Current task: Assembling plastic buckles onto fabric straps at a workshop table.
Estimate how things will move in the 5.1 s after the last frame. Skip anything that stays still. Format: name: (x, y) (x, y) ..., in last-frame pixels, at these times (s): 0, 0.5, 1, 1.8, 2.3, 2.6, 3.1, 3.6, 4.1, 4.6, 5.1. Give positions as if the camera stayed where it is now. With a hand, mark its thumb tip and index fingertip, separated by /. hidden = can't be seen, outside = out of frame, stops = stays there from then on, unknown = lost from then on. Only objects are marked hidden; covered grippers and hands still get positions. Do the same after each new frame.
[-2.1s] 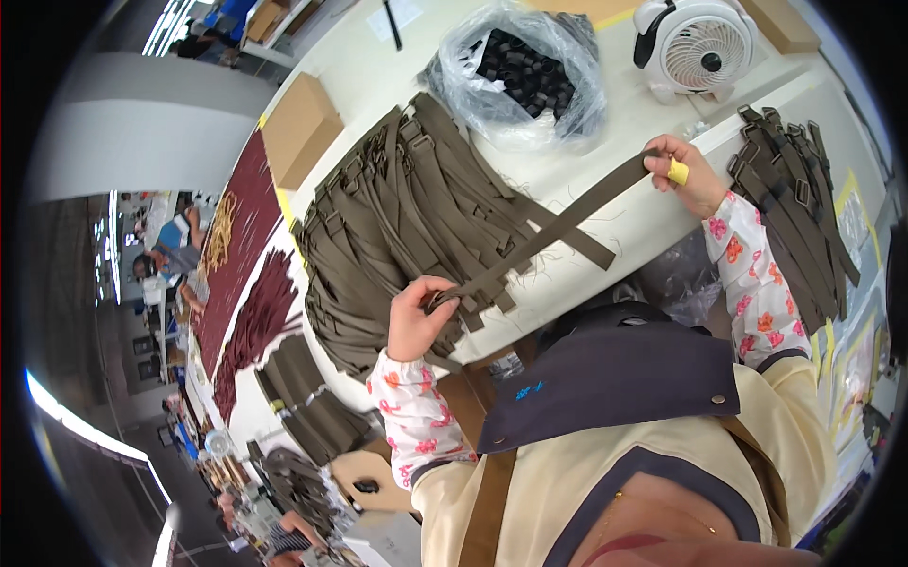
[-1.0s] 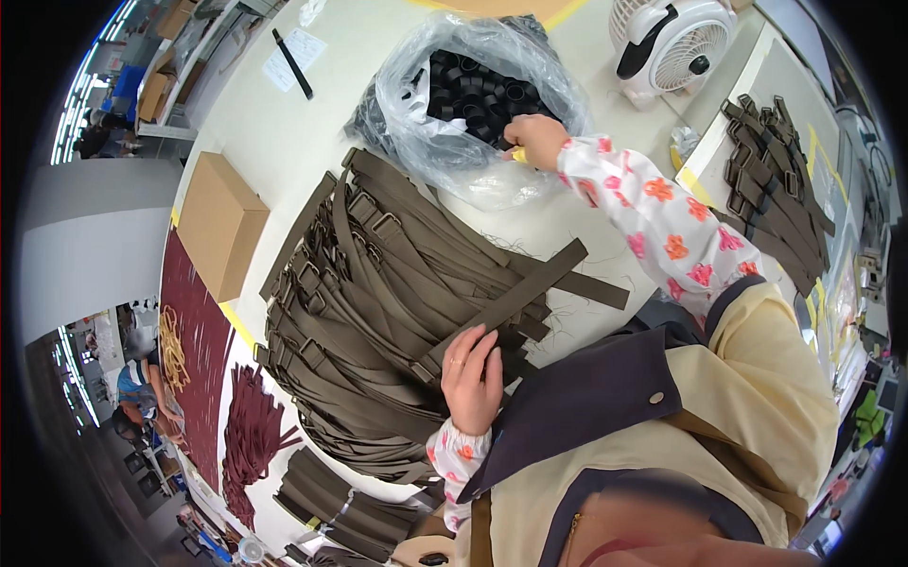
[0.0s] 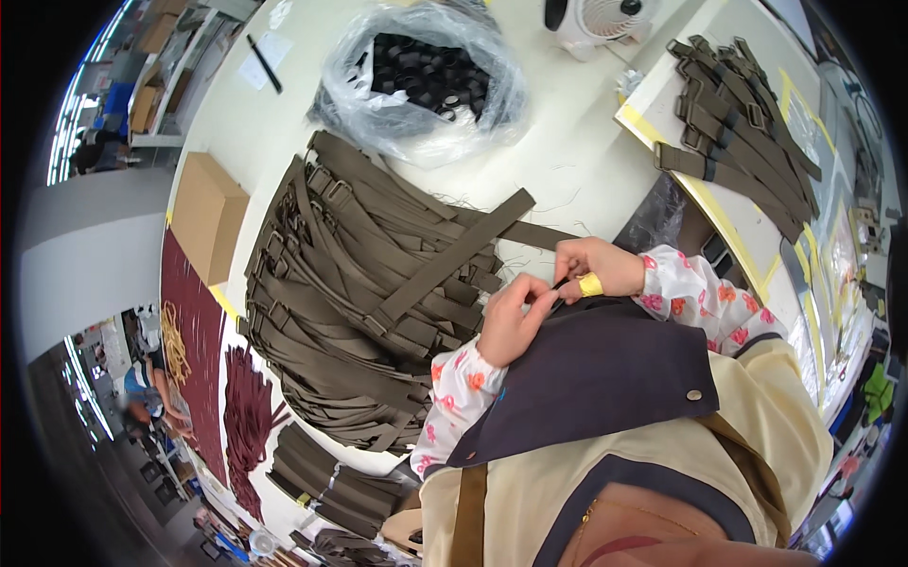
olive fabric strap: (451, 259) (477, 239) (495, 266) (689, 212) (733, 182) (739, 169) stops
small black loop: (558, 286) (579, 201) (543, 249) (610, 212) hidden hidden hidden hidden hidden hidden hidden
large pile of olive straps: (362, 291) (362, 291) (362, 291) (362, 291) (362, 291) (362, 291) (362, 291) (362, 291) (362, 291) (345, 285) (343, 293)
left hand: (547, 289)/(539, 280) (518, 220)/(508, 197) (514, 274)/(516, 268) (577, 225)/(575, 200) (682, 179)/(694, 129) (685, 155)/(701, 112) (606, 213)/(617, 190) (423, 343)/(419, 337) (335, 359)/(296, 381) (320, 319)/(278, 333) (368, 252)/(295, 259)
right hand: (560, 291)/(560, 278) (584, 206)/(577, 204) (541, 248)/(542, 242) (743, 234)/(733, 226) (765, 169)/(776, 143) (719, 97)/(725, 95) (702, 167)/(709, 160) (552, 275)/(543, 260) (500, 291)/(493, 275) (416, 219)/(423, 179) (416, 215)/(429, 186)

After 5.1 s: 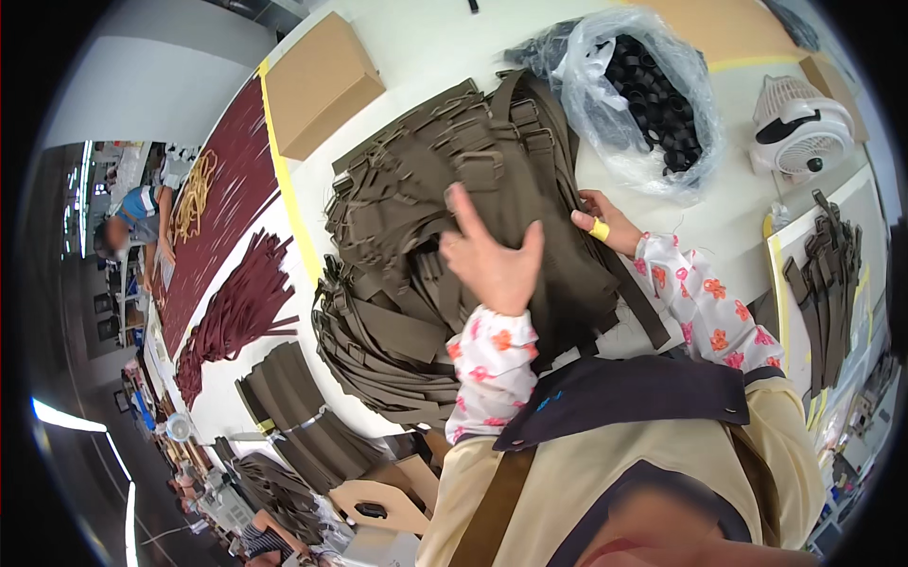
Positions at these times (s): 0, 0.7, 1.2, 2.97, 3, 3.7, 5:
olive fabric strap: hidden (568, 183) (556, 212) (628, 257) (628, 257) (613, 255) (620, 363)
small black loop: hidden hidden hidden (654, 351) (654, 352) (662, 348) (589, 370)
large pile of olive straps: (454, 248) (464, 250) (496, 238) stops
left hand: (531, 228)/(454, 190) (553, 264)/(502, 222) (485, 252)/(452, 232) (654, 357)/(653, 340) (654, 359)/(653, 342) (607, 348)/(613, 347) (611, 381)/(607, 367)
right hand: (571, 216)/(580, 193) (562, 208)/(552, 172) (568, 262)/(553, 229) (669, 356)/(673, 348) (669, 358)/(675, 350) (669, 362)/(664, 351) (664, 368)/(659, 374)

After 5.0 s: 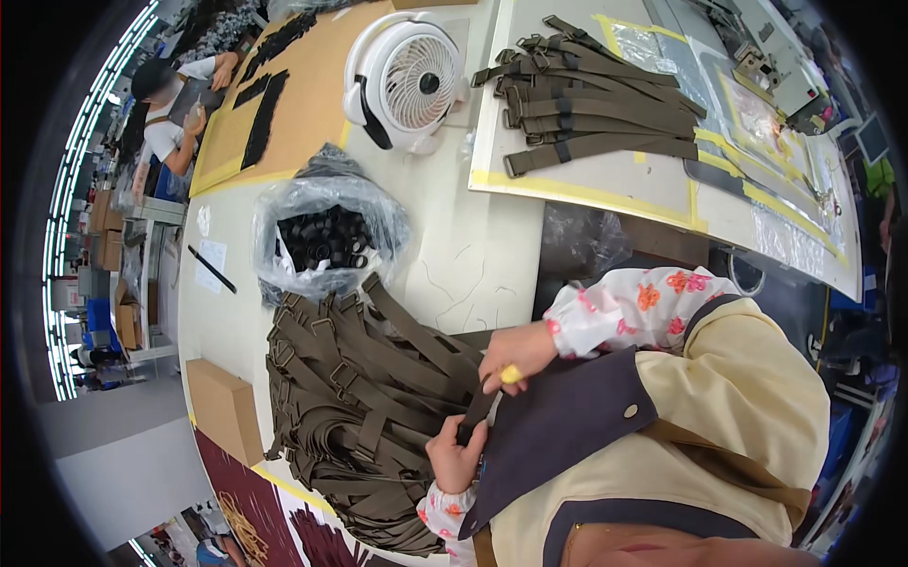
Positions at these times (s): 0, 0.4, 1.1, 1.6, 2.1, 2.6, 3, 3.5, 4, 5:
olive fabric strap: (480, 404) (584, 148) (600, 150) stops
small black loop: (467, 430) (504, 334) (563, 155) stops
small black loop: hidden hidden (362, 263) (400, 295) (418, 341) (512, 231) (750, 149) (790, 127) (799, 139) (794, 146)
metal thread snips: hidden hidden hidden hidden hidden (816, 192) (816, 192) (807, 192) (832, 160) (813, 159)
left hand: (482, 423)/(469, 419) (506, 206)/(519, 176) (366, 269)/(361, 267) (402, 304)/(404, 297) (420, 356)/(426, 346) (502, 252)/(510, 236) (744, 151)/(747, 151) (788, 124)/(791, 130) (798, 136)/(801, 142) (797, 145)/(790, 142)
right hand: (489, 385)/(507, 382) (662, 128)/(644, 113) (650, 133)/(628, 114) (488, 273)/(475, 262) (441, 338)/(432, 327) (614, 254)/(612, 244) (796, 194)/(797, 187) (802, 197)/(804, 194) (823, 170)/(818, 163) (811, 159)/(810, 169)

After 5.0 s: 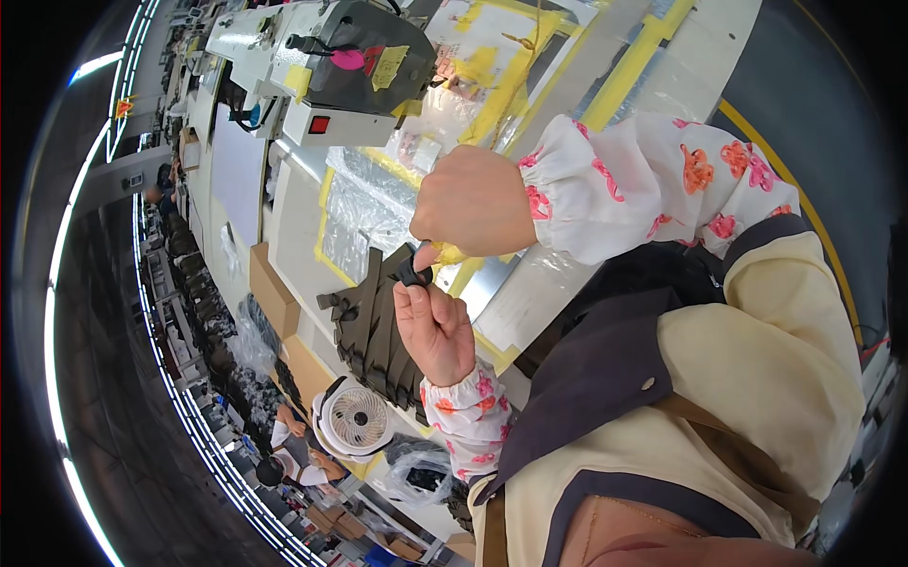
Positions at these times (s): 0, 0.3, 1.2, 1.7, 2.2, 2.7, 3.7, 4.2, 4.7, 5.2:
olive fabric strap: (499, 469) (499, 469) (499, 469) (499, 469) (499, 469) (499, 469) (503, 467) (491, 474) (508, 464) (468, 463)
small black loop: (414, 272) (411, 281) (548, 196) (481, 231) (478, 309) (501, 401) (511, 438) (482, 426) (502, 424) (482, 426)
metal thread snips: (430, 249) (473, 193) (540, 130) stops
left hand: (408, 287)/(413, 257) (406, 296)/(413, 288) (569, 206)/(577, 216) (493, 233)/(504, 232) (469, 320)/(476, 319) (496, 424)/(491, 424) (517, 472)/(503, 464) (490, 471)/(485, 469) (517, 470)/(507, 462) (451, 463)/(445, 460)
right hand: (426, 267)/(457, 230) (481, 208)/(506, 182) (610, 269)/(604, 266) (716, 181)/(713, 175) (738, 136)/(741, 142) (494, 395)/(499, 392) (506, 452)/(503, 446) (477, 442)/(474, 436) (496, 437)/(495, 428) (474, 441)/(474, 436)

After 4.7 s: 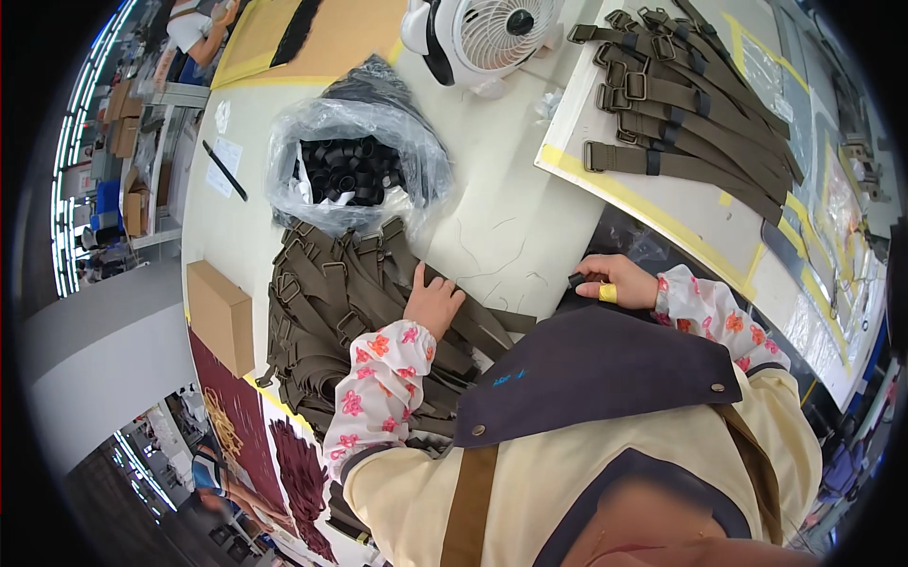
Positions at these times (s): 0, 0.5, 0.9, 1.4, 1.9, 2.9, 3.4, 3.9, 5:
olive fabric strap: (447, 301) (514, 268) (512, 247) (517, 248) (493, 262) (723, 169) (692, 168) stops
small black loop: (577, 281) (584, 260) (607, 255) (614, 260) (590, 266) (629, 201) (650, 161) stops
left hand: (446, 320)/(456, 300) (490, 236)/(495, 220) (572, 266)/(581, 241) (580, 283)/(579, 256) (563, 277)/(565, 267) (620, 152)/(613, 132) (515, 195)/(518, 183) (396, 174)/(386, 173) (516, 296)/(521, 263)
right hand: (580, 290)/(576, 277) (588, 268)/(578, 258) (610, 257)/(606, 259) (621, 252)/(620, 261) (595, 267)/(599, 271) (770, 175)/(766, 156) (787, 160)/(773, 127) (703, 215)/(691, 201) (542, 316)/(539, 300)

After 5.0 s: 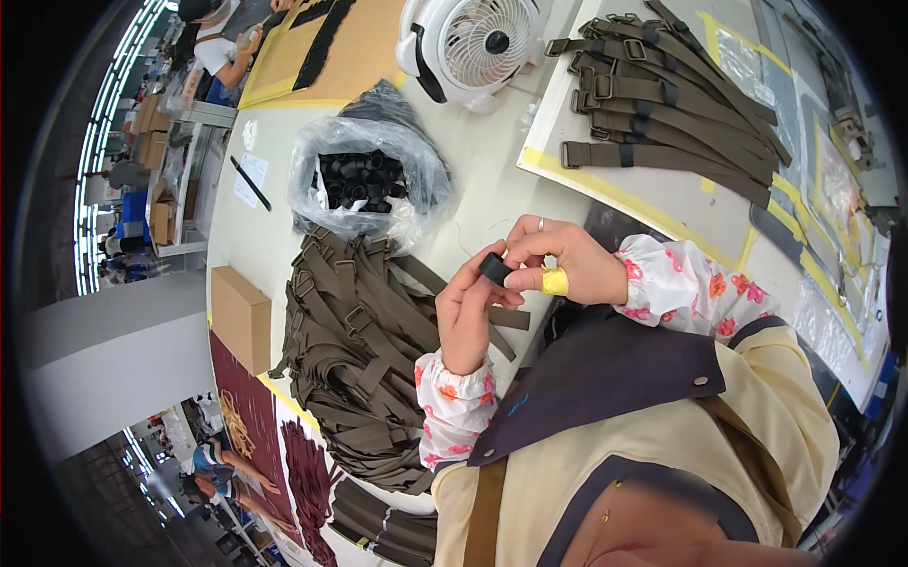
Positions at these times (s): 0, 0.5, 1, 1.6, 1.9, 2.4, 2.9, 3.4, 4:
olive fabric strap: (383, 337) (383, 337) (383, 337) (393, 365) (424, 313) (504, 275) (496, 280) (470, 300) (530, 210)
small black loop: (495, 268) (534, 286) (542, 329) (557, 354) (534, 280) (535, 250) (537, 265) (523, 264) (431, 252)
left hand: (490, 270)/(497, 244) (536, 297)/(529, 300) (497, 356)/(493, 344) (441, 386)/(443, 380) (443, 318)/(440, 306) (524, 287)/(522, 270) (505, 288)/(511, 279) (504, 286)/(506, 279) (444, 248)/(441, 236)
right hand: (512, 285)/(511, 272) (548, 303)/(553, 284) (547, 326)/(546, 315) (568, 360)/(568, 346) (541, 289)/(531, 276) (540, 260)/(539, 252) (542, 262)/(545, 263) (527, 264)/(533, 268) (619, 194)/(610, 187)

